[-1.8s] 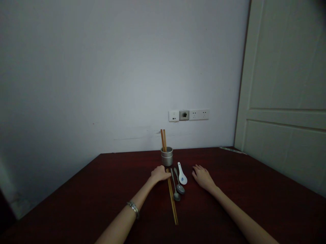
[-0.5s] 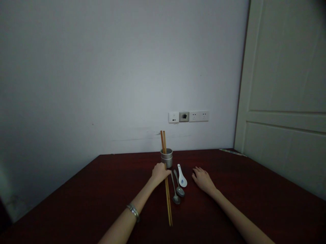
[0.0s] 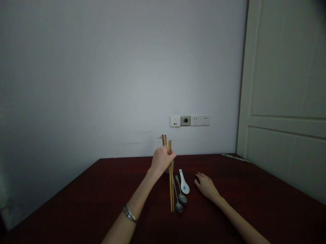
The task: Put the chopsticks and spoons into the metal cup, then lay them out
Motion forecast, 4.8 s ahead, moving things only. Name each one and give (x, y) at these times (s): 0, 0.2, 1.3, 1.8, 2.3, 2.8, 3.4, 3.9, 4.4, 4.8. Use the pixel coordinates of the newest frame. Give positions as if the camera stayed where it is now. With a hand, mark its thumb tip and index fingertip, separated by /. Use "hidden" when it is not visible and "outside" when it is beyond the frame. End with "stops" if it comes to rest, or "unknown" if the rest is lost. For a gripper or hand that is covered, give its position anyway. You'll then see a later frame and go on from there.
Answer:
pair of wooden chopsticks: (171, 176) (174, 177) (178, 175) (178, 175) (177, 176) (178, 176) (177, 176) (174, 172) (176, 176) (177, 175)
left hand: (171, 153)/(169, 155) (174, 153)/(172, 155) (177, 149)/(176, 149) (179, 150)/(180, 155) (179, 150)/(180, 155) (180, 153)/(178, 153) (182, 153)/(179, 153) (178, 151)/(175, 151) (180, 155)/(178, 155) (181, 154)/(179, 154)
right hand: (196, 180)/(195, 175) (198, 176)/(196, 172) (178, 163)/(171, 160) (177, 165)/(171, 165) (177, 166)/(171, 164) (175, 168)/(172, 166) (175, 168)/(173, 169) (190, 145)/(185, 142) (180, 146)/(177, 139) (177, 147)/(175, 140)

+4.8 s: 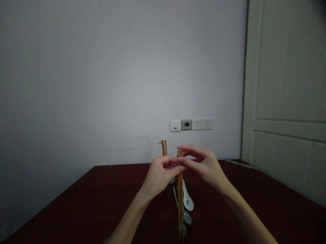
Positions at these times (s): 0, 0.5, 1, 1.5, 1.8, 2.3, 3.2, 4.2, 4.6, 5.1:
pair of wooden chopsticks: (181, 197) (181, 195) (179, 196) (175, 192) (175, 191) (176, 190) (175, 145) (170, 155) stops
left hand: (185, 168)/(183, 167) (185, 169)/(184, 167) (183, 166)/(181, 166) (176, 161)/(174, 161) (177, 161)/(175, 161) (179, 163)/(176, 163) (146, 168)/(147, 170) (149, 172)/(150, 176) stops
right hand: (181, 160)/(177, 150) (181, 160)/(177, 152) (179, 158)/(176, 151) (178, 165)/(173, 161) (174, 182)/(171, 180) (173, 180)/(172, 181) (174, 139)/(175, 141) (168, 151)/(169, 152) (168, 155)/(169, 155) (167, 155)/(169, 156)

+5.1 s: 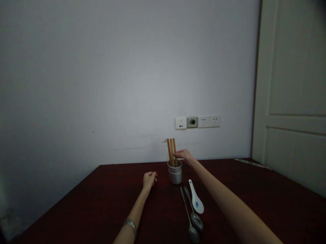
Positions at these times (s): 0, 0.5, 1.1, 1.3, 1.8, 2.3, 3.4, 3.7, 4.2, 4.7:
left hand: (156, 171)/(156, 176) (155, 172)/(157, 176) (155, 172)/(157, 177) (155, 172)/(157, 177) (155, 173)/(157, 177) (156, 173)/(157, 178) (156, 186)/(153, 188) (174, 196)/(175, 200) (184, 200)/(182, 199) (187, 202)/(185, 201)
right hand: (173, 154)/(174, 155) (173, 154)/(174, 155) (172, 156)/(173, 156) (172, 157)/(173, 157) (182, 159)/(182, 157) (201, 185)/(200, 179) stops

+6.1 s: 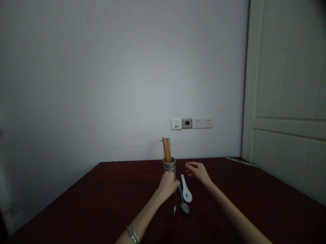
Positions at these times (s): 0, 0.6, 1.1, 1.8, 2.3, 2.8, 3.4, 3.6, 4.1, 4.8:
slim metal spoon with small bowl: (176, 196) (179, 185) (180, 174) (174, 160) (170, 152) (170, 146) (163, 142) (163, 145) (164, 151) (164, 156)
left hand: (175, 181)/(176, 184) (180, 175)/(178, 177) (177, 164)/(176, 174) (174, 160)/(176, 162) (167, 148)/(168, 150) (171, 141)/(170, 144) (163, 136)/(163, 139) (163, 139)/(163, 142) (163, 145)/(163, 149) (164, 151)/(164, 156)
right hand: (186, 165)/(186, 165) (178, 164)/(178, 162) (183, 158)/(184, 157) (186, 156)/(187, 154) (181, 161)/(182, 160) (181, 163)/(178, 163) (207, 169)/(204, 168) (206, 169)/(204, 169) (205, 170)/(202, 170) (204, 169)/(201, 171)

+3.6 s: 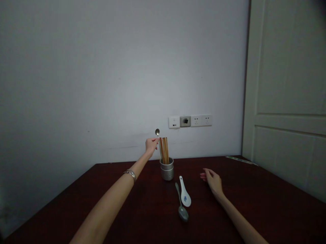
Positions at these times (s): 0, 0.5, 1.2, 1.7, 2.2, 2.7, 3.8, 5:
slim metal spoon with small bowl: (159, 146) (161, 152) (161, 156) (162, 158) stops
left hand: (159, 138)/(160, 142) (160, 145)/(160, 150) (161, 151)/(161, 157) (162, 154)/(161, 160) (163, 156)/(162, 161) (162, 158)/(163, 158) (162, 158)/(162, 157) (158, 156)/(160, 158)

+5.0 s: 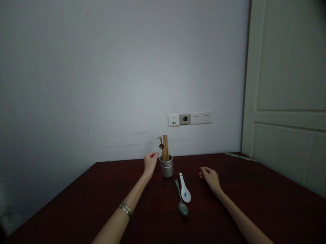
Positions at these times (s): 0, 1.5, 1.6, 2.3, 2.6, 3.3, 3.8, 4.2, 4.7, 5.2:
metal spoon with large oval bowl: (181, 199) (181, 199) (181, 199) (178, 197) (174, 188) (177, 190) (177, 158) (168, 157) (162, 159) (169, 165)
left hand: (158, 153)/(160, 156) (180, 192)/(178, 197) (180, 192)/(178, 197) (179, 192)/(174, 192) (176, 182)/(170, 183) (180, 183)/(175, 187) (173, 167)/(174, 170) (168, 160)/(171, 163) (161, 156)/(162, 158) (169, 162)/(171, 165)
right hand: (202, 168)/(199, 169) (200, 170)/(198, 173) (200, 170)/(198, 173) (200, 170)/(197, 173) (199, 168)/(197, 170) (178, 165)/(177, 166) (190, 156)/(191, 155) (183, 160)/(184, 161) (170, 171)/(170, 172) (175, 165)/(174, 165)

